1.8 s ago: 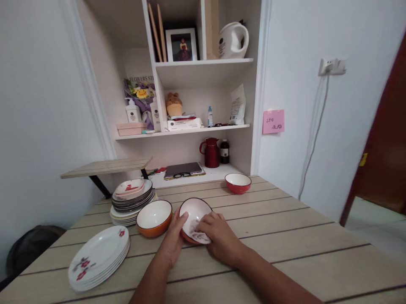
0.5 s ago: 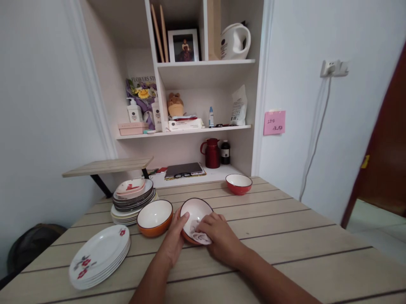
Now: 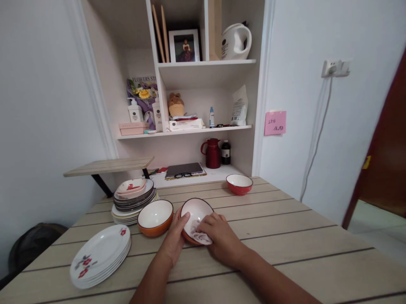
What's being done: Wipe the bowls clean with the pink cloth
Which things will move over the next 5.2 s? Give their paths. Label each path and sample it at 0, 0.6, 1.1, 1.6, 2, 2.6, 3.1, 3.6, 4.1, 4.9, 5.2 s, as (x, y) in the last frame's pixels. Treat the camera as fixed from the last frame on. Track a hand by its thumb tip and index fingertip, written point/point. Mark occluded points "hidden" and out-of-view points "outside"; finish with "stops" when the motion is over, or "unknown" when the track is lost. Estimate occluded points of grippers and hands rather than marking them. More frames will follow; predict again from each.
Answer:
pale pink cloth: (200, 236) (200, 235) (201, 235) (201, 236) (205, 224) (201, 227) (201, 228) (199, 230) (199, 230) (202, 229) (200, 232)
right hand: (210, 242)/(197, 237) (211, 243)/(198, 237) (211, 242)/(199, 237) (212, 243)/(198, 237) (202, 239)/(197, 225) (204, 239)/(198, 230) (210, 231)/(200, 233) (206, 241)/(195, 232) (202, 242)/(197, 233) (211, 231)/(200, 231) (208, 239)/(199, 235)

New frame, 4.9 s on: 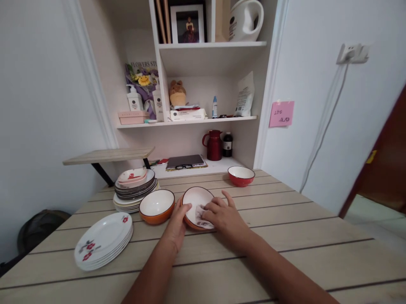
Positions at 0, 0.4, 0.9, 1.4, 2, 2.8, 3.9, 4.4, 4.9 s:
right hand: (211, 220)/(200, 220) (208, 227)/(199, 223) (207, 229)/(197, 221) (206, 230)/(199, 226) (211, 229)/(200, 224) (201, 234)/(194, 221) (202, 229)/(197, 222) (200, 235)/(195, 222) (213, 222)/(200, 222)

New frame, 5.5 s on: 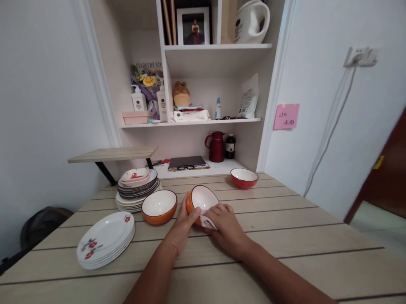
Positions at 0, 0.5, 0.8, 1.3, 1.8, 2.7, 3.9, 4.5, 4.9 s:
left hand: (199, 206)/(190, 190) (197, 208)/(188, 189) (196, 207)/(193, 191) (198, 205)/(193, 190) (199, 207)/(192, 191) (199, 205)/(196, 191) (205, 211)/(193, 194) (198, 210)/(195, 196) (194, 203)/(195, 198)
right hand: (208, 229)/(203, 224) (212, 227)/(201, 224) (212, 220)/(204, 222) (207, 228)/(204, 222) (210, 229)/(203, 223) (207, 228)/(206, 222) (202, 232)/(202, 225) (205, 230)/(198, 227) (214, 227)/(201, 227)

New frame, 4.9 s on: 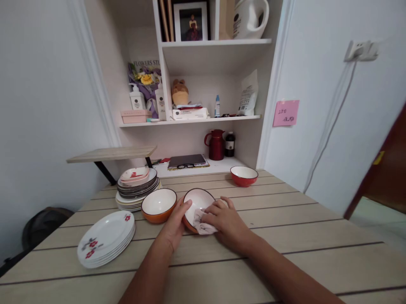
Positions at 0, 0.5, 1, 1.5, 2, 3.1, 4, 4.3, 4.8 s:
left hand: (193, 201)/(194, 196) (193, 200)/(187, 188) (192, 209)/(190, 190) (190, 197)/(189, 189) (195, 206)/(190, 191) (197, 200)/(191, 189) (193, 198)/(189, 190) (200, 202)/(189, 190) (193, 212)/(193, 195)
right hand: (214, 225)/(202, 225) (208, 231)/(199, 221) (209, 223)/(200, 224) (208, 228)/(201, 223) (211, 228)/(201, 222) (204, 230)/(202, 222) (207, 232)/(199, 222) (202, 229)/(203, 222) (211, 223)/(201, 224)

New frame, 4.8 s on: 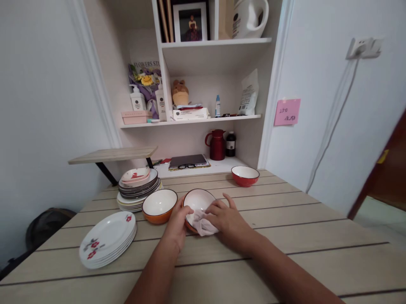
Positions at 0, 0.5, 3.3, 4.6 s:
orange bowl with white interior: (199, 210) (199, 211) (203, 210) (204, 203)
pale pink cloth: (201, 223) (205, 224) (205, 223) (206, 214)
left hand: (193, 212)/(194, 196) (193, 201)/(188, 190) (200, 211)/(195, 193) (195, 201)/(198, 196)
right hand: (212, 223)/(202, 224) (219, 230)/(202, 222) (210, 236)/(204, 228) (208, 223)/(203, 219)

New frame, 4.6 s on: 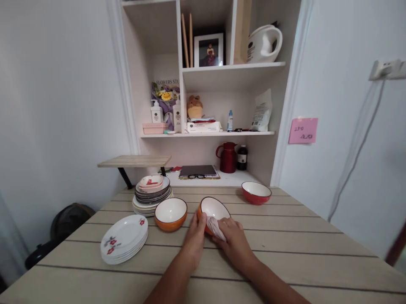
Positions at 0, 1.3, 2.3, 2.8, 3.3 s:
orange bowl with white interior: (213, 216) (213, 219) (218, 220) stops
left hand: (205, 213)/(207, 208) (211, 219)/(210, 211) (218, 228)/(210, 208) (215, 220)/(205, 206) (214, 219)/(209, 205)
right hand: (216, 237)/(212, 232) (229, 235)/(215, 227) (211, 240)/(214, 237) (218, 224)/(214, 219) (216, 237)/(216, 242)

